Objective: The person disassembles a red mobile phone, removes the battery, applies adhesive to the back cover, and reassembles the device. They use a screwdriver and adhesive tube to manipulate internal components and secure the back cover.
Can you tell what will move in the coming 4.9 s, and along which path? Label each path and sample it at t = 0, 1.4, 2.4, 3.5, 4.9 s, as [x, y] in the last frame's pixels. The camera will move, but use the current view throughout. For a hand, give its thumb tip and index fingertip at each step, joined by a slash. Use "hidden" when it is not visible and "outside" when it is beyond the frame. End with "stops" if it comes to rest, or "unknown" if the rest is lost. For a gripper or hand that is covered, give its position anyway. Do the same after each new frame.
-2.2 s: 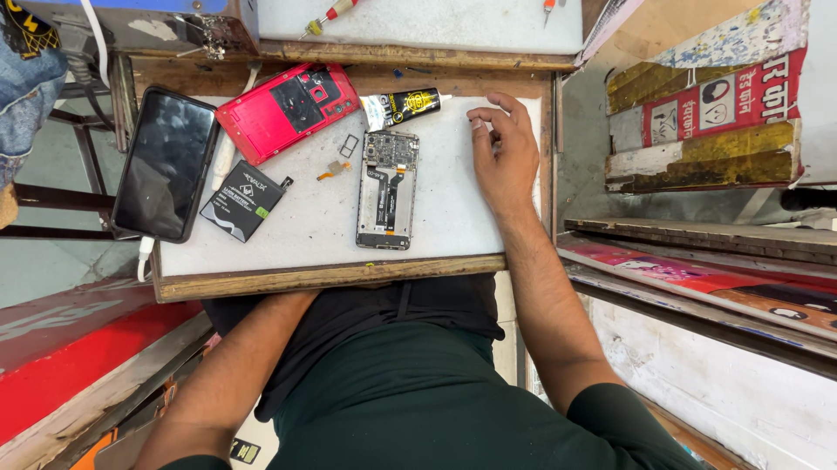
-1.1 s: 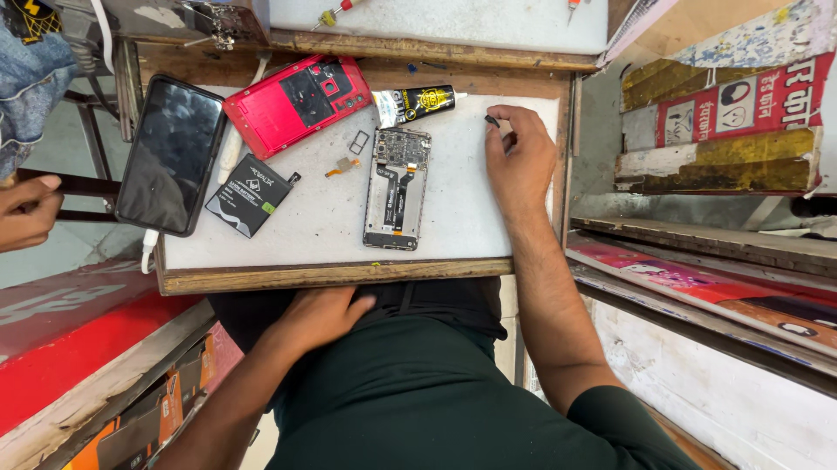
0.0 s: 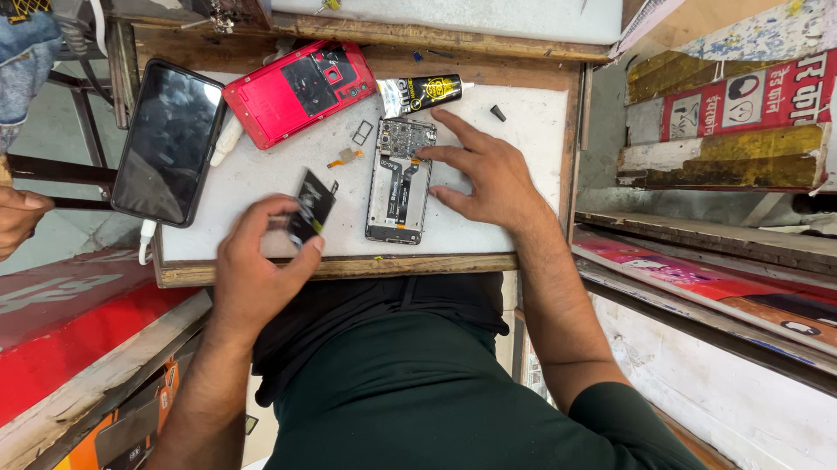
black phone battery: [311, 209] [362, 179] [388, 191] [371, 189] [374, 201]
opened phone body: [400, 181] [393, 186] [393, 182] [385, 180] [385, 190]
left hand: [317, 238]/[295, 204] [368, 207]/[370, 177] [395, 231]/[383, 194] [402, 228]/[412, 189] outside
right hand: [435, 192]/[422, 155] [410, 215]/[420, 143] [421, 187]/[426, 149] [442, 154]/[439, 137] [551, 97]/[549, 90]

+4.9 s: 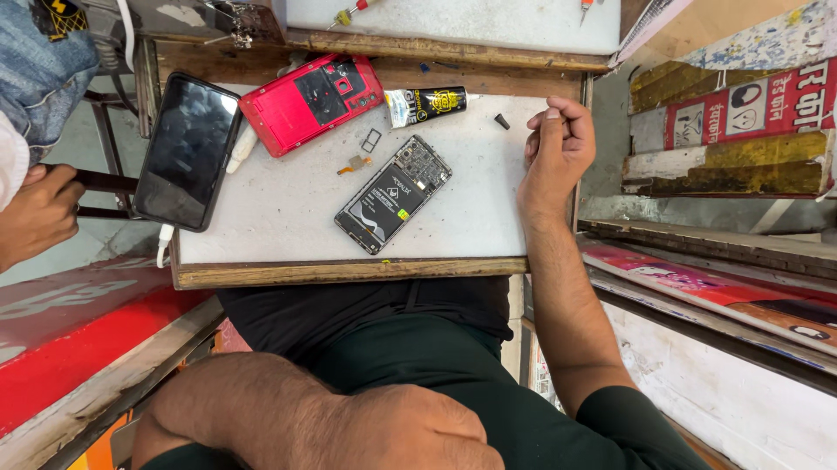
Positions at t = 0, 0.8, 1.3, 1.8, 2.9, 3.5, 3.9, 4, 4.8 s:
black phone battery: [383, 205] [394, 200] [402, 212] stops
fingerprint sensor with orange flex cable: [354, 164] [354, 164] [357, 161] [350, 154] [404, 171] [409, 185] [409, 183] [406, 173] [410, 175]
left hand: outside [384, 241]/[366, 173] [358, 188]/[352, 159] [344, 159]/[342, 148] [395, 185]/[397, 152] [402, 182]/[402, 172] [399, 174]/[399, 171] [394, 168]/[395, 167] [404, 181]/[402, 165]
right hand: [553, 106]/[552, 99] [457, 148]/[455, 136] [455, 147]/[453, 136] [457, 145]/[455, 133] [416, 175]/[417, 170] [418, 181]/[416, 180] [415, 176]/[415, 175] [418, 163]/[416, 163] [410, 172]/[411, 166]

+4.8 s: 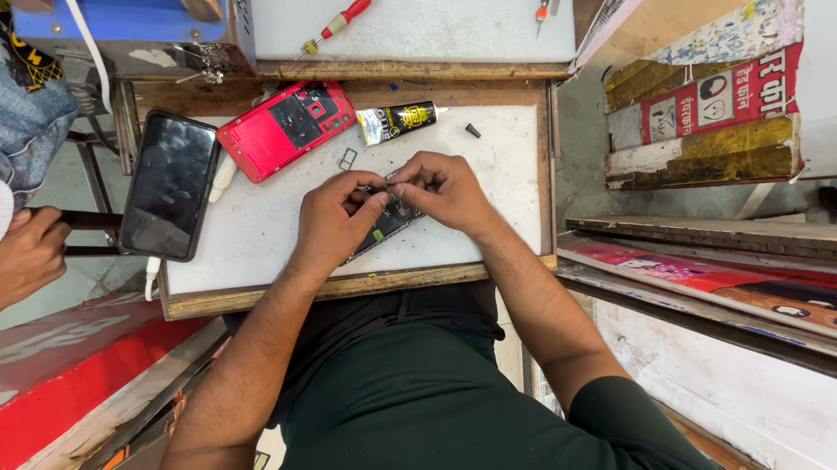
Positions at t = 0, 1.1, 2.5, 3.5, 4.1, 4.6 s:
left hand: [383, 196]/[381, 181] [381, 196]/[378, 176] [382, 217]/[383, 181] [384, 216]/[388, 185] [372, 198]/[372, 181] [370, 198]/[370, 184]
right hand: [388, 187]/[389, 181] [415, 229]/[404, 208] [411, 229]/[403, 214] [433, 198]/[422, 176] [449, 194]/[435, 197] [460, 171]/[447, 164]

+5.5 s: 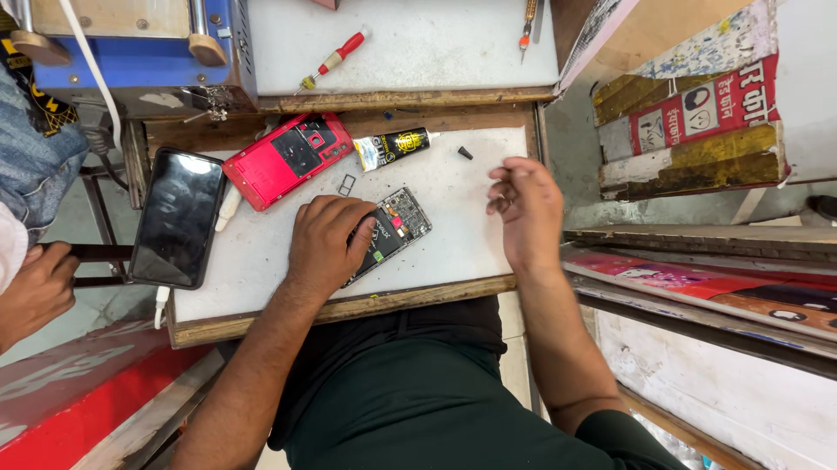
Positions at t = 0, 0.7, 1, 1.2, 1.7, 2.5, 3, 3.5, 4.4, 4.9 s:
red phone back cover: [289, 159] [289, 159] [289, 159] [289, 159] [289, 159] [289, 159] [293, 155] [283, 212] [289, 201] [291, 204]
left hand: [370, 224]/[368, 210] [147, 272]/[155, 282] [80, 220]/[104, 242] [159, 276]/[193, 252] [362, 272]/[358, 232] [351, 248]/[337, 205] [306, 205]/[275, 150] [302, 239]/[258, 199] [310, 240]/[270, 201] [302, 244]/[270, 201]
right hand: [518, 170]/[506, 162] [466, 158]/[469, 150] [463, 162]/[467, 148] [461, 163]/[466, 144] [459, 167]/[464, 144] [461, 165]/[464, 149] [472, 158]/[478, 144] [466, 165]/[466, 149] [451, 169]/[454, 161] [466, 159]/[469, 158]

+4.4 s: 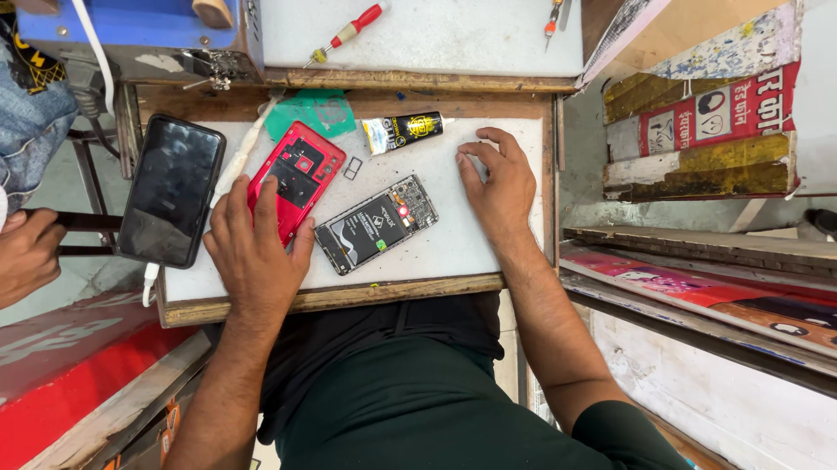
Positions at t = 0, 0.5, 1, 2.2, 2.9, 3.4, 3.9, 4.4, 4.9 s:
black phone battery: [365, 231] [365, 231] [365, 231] [365, 231] [374, 228] [347, 232] [349, 230] [341, 234] [341, 234]
opened phone body: [377, 225] [377, 225] [377, 225] [377, 225] [381, 223] [354, 228] stops
red phone back cover: [290, 180] [293, 184] [294, 174] [337, 184] [423, 151] [428, 151] [364, 146] [346, 162] [340, 162]
left hand: [310, 223]/[270, 179] [301, 226]/[271, 179] [306, 220]/[272, 172] [334, 216]/[336, 192] [376, 252]/[369, 196] [346, 265]/[349, 215] [346, 256]/[343, 217] [301, 213]/[294, 195] [292, 212]/[287, 191]
right hand: [461, 158]/[465, 149] [478, 149]/[481, 148] [488, 146]/[483, 141] [469, 170]/[462, 152] [469, 152]/[463, 147] [473, 153]/[466, 148] [416, 143]/[410, 129] [394, 157]/[387, 146] [395, 162]/[385, 146]

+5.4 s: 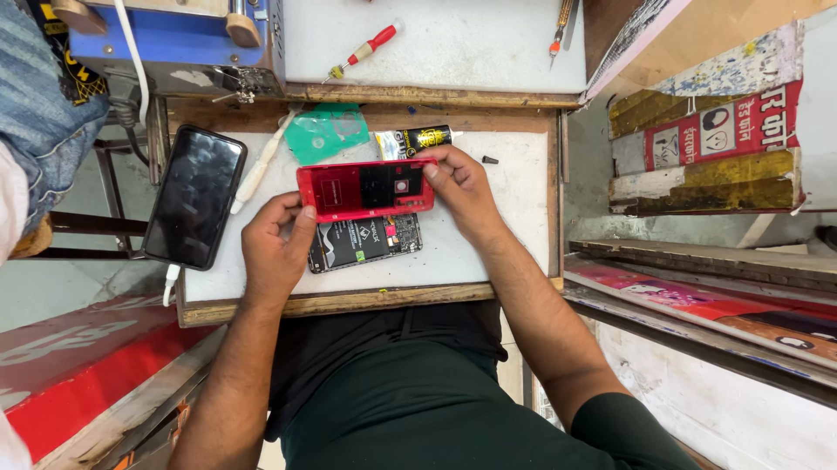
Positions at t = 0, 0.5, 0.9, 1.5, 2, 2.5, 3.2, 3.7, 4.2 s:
red phone back cover: [366, 189] [370, 194] [372, 194] [363, 182] [360, 193] [360, 207] stops
left hand: [312, 208]/[311, 195] [319, 218]/[321, 202] [319, 213]/[320, 199] [309, 204]/[310, 194] [299, 214]/[297, 197] [302, 221]/[307, 203] [306, 229]/[297, 203] [357, 274]/[354, 233] [359, 270]/[349, 235]
right hand: [422, 165]/[412, 157] [418, 173]/[415, 174] [445, 163]/[416, 164] [431, 165]/[413, 158] [410, 191]/[409, 177] [472, 191]/[458, 174] [417, 202]/[404, 189] stops

